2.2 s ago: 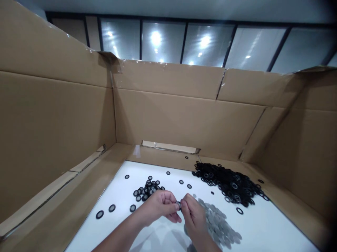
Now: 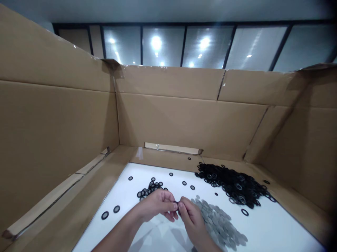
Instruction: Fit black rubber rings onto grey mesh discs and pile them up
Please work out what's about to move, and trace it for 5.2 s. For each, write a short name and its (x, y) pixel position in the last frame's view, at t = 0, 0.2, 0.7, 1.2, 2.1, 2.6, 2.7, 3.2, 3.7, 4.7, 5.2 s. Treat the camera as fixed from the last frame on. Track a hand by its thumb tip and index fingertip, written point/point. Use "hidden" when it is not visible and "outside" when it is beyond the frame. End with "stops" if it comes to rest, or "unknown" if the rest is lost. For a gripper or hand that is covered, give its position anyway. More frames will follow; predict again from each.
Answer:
black rubber ring with mesh disc: (178, 205) (177, 207) (175, 212) (180, 204) (179, 204) (180, 205) (181, 203) (181, 200) (180, 201) (178, 199) (179, 202)
left hand: (179, 206)/(174, 208) (179, 208)/(173, 209) (178, 218)/(172, 215) (184, 204)/(178, 208) (183, 205)/(179, 207) (182, 204)/(177, 208) (182, 202)/(179, 207) (179, 198)/(176, 207) (179, 198)/(175, 207) (178, 197)/(174, 211) (178, 197)/(174, 211)
right hand: (179, 202)/(182, 216) (180, 204)/(183, 218) (174, 208)/(180, 221) (181, 198)/(186, 212) (181, 199)/(186, 214) (184, 204)/(185, 215) (185, 201)/(187, 214) (183, 199)/(185, 212) stops

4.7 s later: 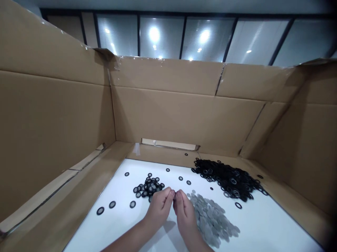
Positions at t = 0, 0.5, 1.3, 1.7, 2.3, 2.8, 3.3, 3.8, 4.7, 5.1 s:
left hand: (174, 192)/(170, 205) (174, 192)/(170, 206) (173, 190)/(170, 205) (172, 190)/(169, 204) (172, 191)/(169, 205) (176, 193)/(174, 197) (173, 193)/(173, 197) (175, 195)/(173, 199) (175, 194)/(174, 199) (175, 190)/(172, 196)
right hand: (178, 193)/(177, 204) (178, 193)/(177, 206) (178, 193)/(180, 205) (175, 193)/(176, 205) (177, 193)/(177, 206) (181, 188)/(182, 199) (175, 197)/(169, 188) (173, 199)/(173, 194) (173, 200)/(170, 192) (174, 196)/(175, 189)

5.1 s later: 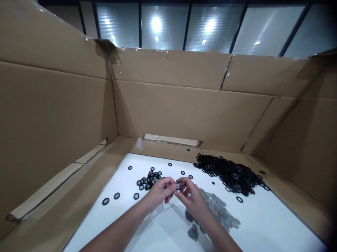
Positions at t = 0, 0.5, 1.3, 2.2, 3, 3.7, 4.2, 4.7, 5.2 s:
black rubber ring with mesh disc: (178, 186) (179, 188) (177, 186) (176, 190) (176, 189) (171, 183) (159, 175) hidden hidden
black rubber ring: hidden hidden hidden hidden hidden hidden (224, 179) (178, 184) (174, 188)
left hand: (177, 184)/(174, 190) (178, 187)/(173, 194) (176, 183)/(173, 189) (177, 190)/(175, 193) (176, 190)/(176, 192) (172, 182)/(170, 184) (158, 174)/(161, 174) (174, 186)/(175, 188) (174, 187)/(172, 192)
right hand: (176, 189)/(176, 183) (179, 184)/(182, 196) (182, 184)/(177, 184) (175, 193)/(173, 189) (174, 192)/(174, 189) (182, 189)/(181, 177) (226, 181)/(224, 177) (181, 187)/(180, 184) (199, 193)/(195, 192)

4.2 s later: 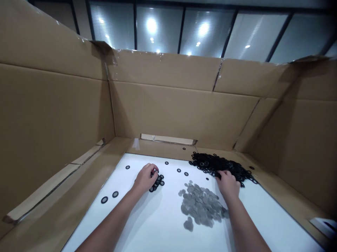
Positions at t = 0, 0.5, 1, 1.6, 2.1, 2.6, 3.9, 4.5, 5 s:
black rubber ring: (217, 175) (175, 181) (171, 184) (171, 185) stops
grey mesh disc: hidden hidden hidden (190, 186) (174, 184) stops
left hand: (156, 171)/(158, 172) (171, 183)/(172, 184) (171, 183)/(169, 189) (170, 185)/(170, 189) (176, 183)/(175, 187) (175, 181)/(173, 184) (175, 183)/(171, 187) (174, 186)/(173, 188) (172, 185)/(171, 189)
right hand: (219, 177)/(218, 173) (177, 183)/(176, 181) (195, 189)/(191, 188) (193, 185)/(192, 186) (176, 182)/(176, 185) (177, 181)/(178, 184) (175, 182)/(177, 187) (178, 185)/(178, 190) (175, 184)/(177, 189)

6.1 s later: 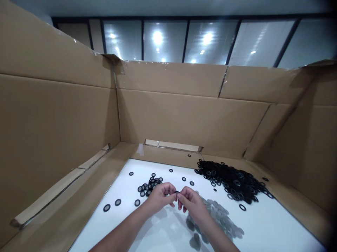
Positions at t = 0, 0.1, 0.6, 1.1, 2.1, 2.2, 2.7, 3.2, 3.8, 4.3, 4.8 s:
black rubber ring: (177, 193) (177, 194) (178, 192) (178, 196) (178, 193) (178, 193) (179, 191) (179, 195) (178, 198) (178, 202) (179, 195)
grey mesh disc: (177, 194) (177, 194) (178, 193) (178, 197) (178, 193) (178, 194) (179, 192) (179, 196) (178, 198) (178, 202) (179, 195)
left hand: (180, 195)/(176, 196) (180, 195)/(175, 195) (179, 194)/(176, 195) (181, 198)/(177, 199) (178, 193)/(175, 196) (177, 192)/(174, 196) (180, 191)/(177, 195) (180, 194)/(178, 198) (180, 195)/(176, 200) (180, 202)/(176, 203) (181, 195)/(177, 201)
right hand: (177, 193)/(181, 199) (177, 193)/(181, 200) (179, 193)/(183, 199) (178, 196)/(183, 202) (179, 191)/(183, 200) (180, 191)/(184, 200) (180, 189)/(183, 198) (179, 196)/(181, 208) stops

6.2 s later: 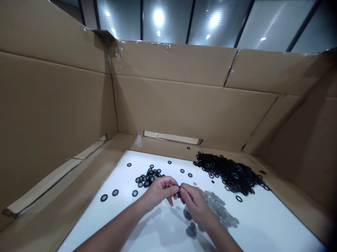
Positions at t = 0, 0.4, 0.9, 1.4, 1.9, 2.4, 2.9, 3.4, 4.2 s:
left hand: (179, 188)/(178, 190) (178, 184)/(177, 188) (180, 189)/(177, 192) (180, 192)/(173, 194) (180, 192)/(173, 196) (177, 185)/(174, 190) (177, 186)/(175, 191) (175, 180)/(172, 193) (175, 182)/(172, 192)

